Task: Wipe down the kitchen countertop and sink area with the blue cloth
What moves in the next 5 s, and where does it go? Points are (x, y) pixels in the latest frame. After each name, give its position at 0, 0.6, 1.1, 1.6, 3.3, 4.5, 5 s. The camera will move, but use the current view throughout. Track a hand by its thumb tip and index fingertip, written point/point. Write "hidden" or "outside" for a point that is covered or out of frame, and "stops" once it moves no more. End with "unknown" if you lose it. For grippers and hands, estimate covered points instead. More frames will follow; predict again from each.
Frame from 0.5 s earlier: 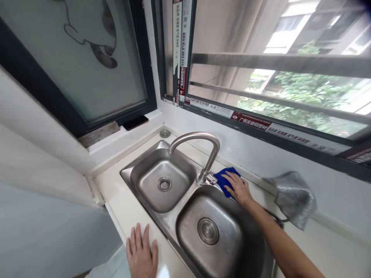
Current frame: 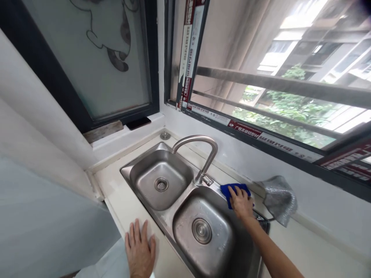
blue cloth: (234, 192) (217, 179) (234, 196) (204, 210) hidden (280, 237) (270, 273)
right hand: (232, 198)/(228, 188) (211, 186)/(209, 175) (228, 204)/(227, 192) (211, 208)/(206, 200) unknown

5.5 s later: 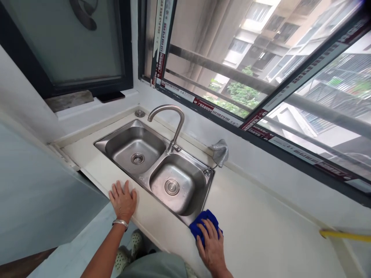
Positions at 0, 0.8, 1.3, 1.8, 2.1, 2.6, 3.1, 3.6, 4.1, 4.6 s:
blue cloth: (205, 223) (228, 173) (221, 176) (210, 202) (211, 224) (199, 221) (171, 205) (146, 182) (139, 178) (144, 187)
right hand: (199, 235)/(197, 224) (219, 170)/(221, 167) (212, 178)/(211, 175) (204, 211)/(201, 205) (207, 237)/(202, 228) (188, 228)/(186, 225) (163, 209)/(162, 206) (137, 187)/(136, 184) (133, 183)/(132, 179) (144, 193)/(140, 187)

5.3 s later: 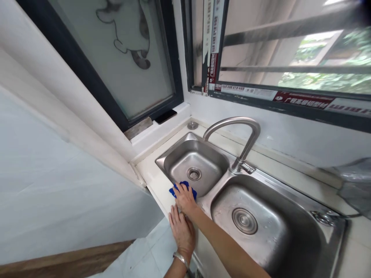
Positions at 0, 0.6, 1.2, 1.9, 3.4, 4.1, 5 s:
blue cloth: (183, 189) outside outside outside outside outside outside
left hand: (184, 222)/(185, 214) (182, 218)/(184, 211) (184, 218)/(185, 210) (186, 230)/(186, 215) (188, 232)/(188, 217) (185, 229)/(186, 214) (184, 211)/(177, 200)
right hand: (176, 197)/(173, 189) outside/(245, 270) outside/(362, 277) outside outside outside outside/(349, 264)

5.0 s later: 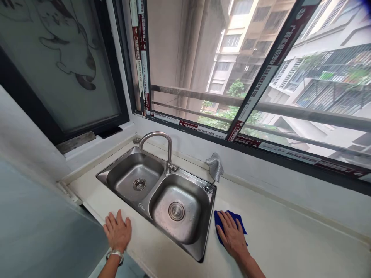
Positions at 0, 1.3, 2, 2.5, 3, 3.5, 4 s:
blue cloth: (229, 225) (230, 264) outside (225, 211) (233, 188) (221, 231) (219, 273)
left hand: (125, 219)/(119, 212) (129, 220)/(128, 209) stops
right hand: (218, 227)/(217, 213) (218, 263)/(222, 245) outside/(207, 265) (216, 212)/(216, 201) (221, 186)/(223, 180) (211, 233)/(210, 219) outside/(211, 258)

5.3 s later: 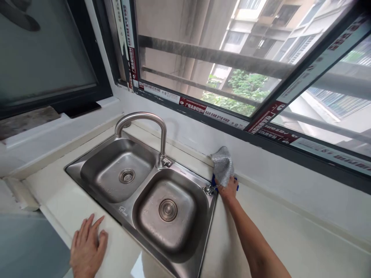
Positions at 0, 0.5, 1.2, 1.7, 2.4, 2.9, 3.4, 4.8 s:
blue cloth: (223, 183) (220, 216) (224, 195) (210, 177) (231, 192) (258, 249) outside (224, 226)
right hand: (218, 180)/(219, 178) (218, 215)/(213, 205) (223, 193)/(222, 187) (209, 173)/(208, 169) (226, 185)/(224, 180) (255, 250)/(259, 234) outside (218, 225)/(222, 211)

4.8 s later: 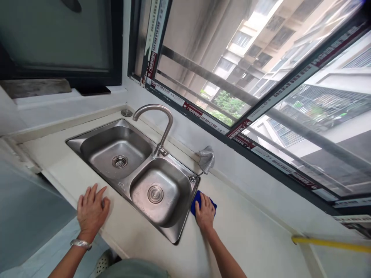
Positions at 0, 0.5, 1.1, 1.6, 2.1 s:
blue cloth: (201, 204) (189, 253) (201, 202) (191, 223) (202, 224)
right hand: (197, 202)/(201, 194) (183, 265)/(182, 245) (198, 201)/(200, 193) (186, 226)/(188, 213) (198, 227)/(199, 213)

